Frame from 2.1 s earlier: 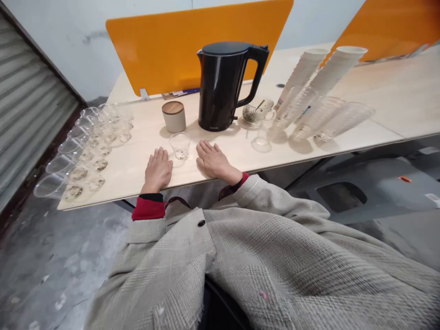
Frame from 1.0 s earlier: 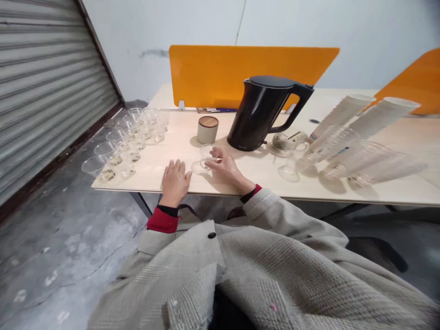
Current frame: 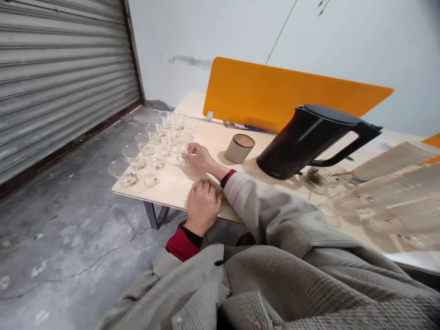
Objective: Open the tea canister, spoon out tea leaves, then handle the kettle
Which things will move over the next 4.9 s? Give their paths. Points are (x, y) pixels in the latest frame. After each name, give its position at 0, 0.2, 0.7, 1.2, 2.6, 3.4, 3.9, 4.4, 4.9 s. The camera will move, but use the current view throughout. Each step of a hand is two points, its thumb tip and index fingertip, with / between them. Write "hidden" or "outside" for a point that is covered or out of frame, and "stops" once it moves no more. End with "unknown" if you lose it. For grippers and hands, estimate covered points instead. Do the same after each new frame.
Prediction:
clear plastic cup: (333, 203) (333, 203) (333, 203) (333, 203) (266, 176) (238, 174) (239, 177) (244, 178) (244, 178)
right hand: (182, 156)/(189, 151) (181, 156)/(188, 151) (179, 156)/(185, 152) (207, 163)/(208, 153) (277, 177)/(268, 181) (242, 173)/(237, 179) (240, 180)/(237, 184) (301, 177)/(295, 171) (345, 183)/(341, 179)

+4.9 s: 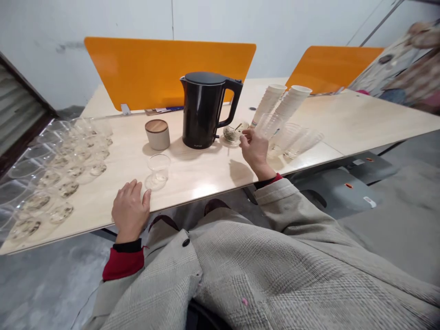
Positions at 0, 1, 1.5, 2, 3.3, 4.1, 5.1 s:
beige ceramic tea canister: (158, 137) (159, 138) (168, 121) (173, 188) (161, 191) stops
round wooden lid: (156, 126) (157, 128) (169, 108) (174, 178) (160, 183) (159, 182) (160, 174)
left hand: (148, 189)/(144, 183) (150, 190)/(145, 184) (151, 191)/(146, 185) (150, 200)/(142, 187) (168, 198)/(149, 182) (170, 201)/(150, 184) (175, 199)/(150, 180)
right hand: (241, 137)/(239, 135) (151, 139)/(154, 117) (159, 120)/(168, 100) (166, 198)/(162, 163) (150, 205)/(155, 169) (149, 192)/(159, 171) (155, 178)/(161, 158)

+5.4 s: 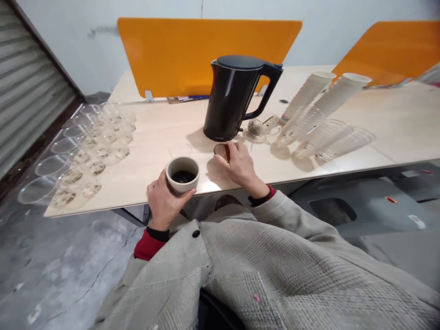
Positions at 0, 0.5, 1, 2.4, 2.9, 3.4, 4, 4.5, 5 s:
long gold spoon: (266, 121) (266, 121) (266, 122) (194, 162) (199, 151) (204, 129) (226, 121) (280, 112) (267, 118)
right hand: (214, 155)/(223, 143) (259, 129)/(272, 121) (277, 114)/(268, 117) (203, 152)/(202, 164) (220, 135)/(216, 146) (234, 116)/(223, 126) (257, 115)/(247, 122) (290, 108)/(278, 117) (268, 123)/(271, 118)

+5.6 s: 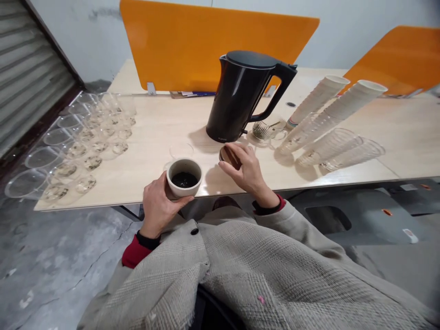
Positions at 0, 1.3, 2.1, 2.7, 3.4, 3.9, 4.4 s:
beige ceramic tea canister: (184, 180) (177, 186) (176, 188) (188, 181) (182, 121) (178, 126) (179, 124)
round wooden lid: (230, 158) (177, 176) (176, 177) (190, 172) (182, 107) (176, 115) (178, 112)
left hand: (193, 194)/(172, 171) (189, 193)/(176, 178) (190, 193)/(176, 178) (191, 199)/(172, 173) (165, 171)/(159, 162) stops
right hand: (217, 163)/(219, 145) (169, 191)/(161, 168) (168, 196)/(159, 170) (181, 193)/(170, 164) (174, 119)/(172, 100) (171, 127)/(167, 111) (173, 121)/(171, 99)

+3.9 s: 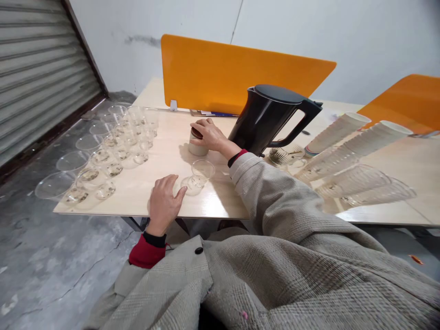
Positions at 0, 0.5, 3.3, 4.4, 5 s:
black electric kettle: (263, 121) (263, 121) (256, 124) (287, 173) (276, 179)
left hand: (184, 186)/(179, 177) (184, 186)/(180, 177) (196, 183)/(192, 176) (283, 207)/(261, 176) (273, 213)/(255, 189)
right hand: (192, 142)/(189, 127) (196, 138)/(197, 117) (309, 109)/(299, 121) (373, 133)/(375, 158) (289, 130)/(315, 147)

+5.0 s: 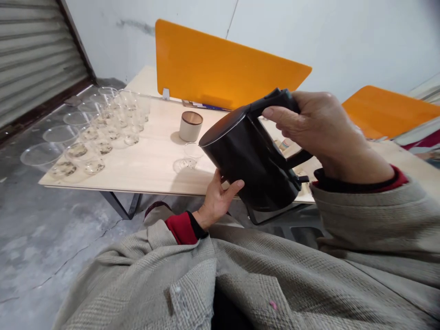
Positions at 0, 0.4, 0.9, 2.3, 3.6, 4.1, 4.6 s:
black electric kettle: (252, 158) (249, 156) (246, 156) (254, 143) (235, 108) stops
left hand: (245, 180)/(235, 167) (243, 178)/(235, 165) (239, 177)/(232, 165) (239, 180)/(226, 154) (175, 159)/(169, 153) (175, 160)/(171, 154) (177, 162)/(173, 156)
right hand: (261, 111)/(278, 125) (253, 112)/(269, 124) (242, 112)/(260, 123) (311, 107)/(316, 130) (270, 88)/(269, 98) (262, 94)/(267, 99) unknown

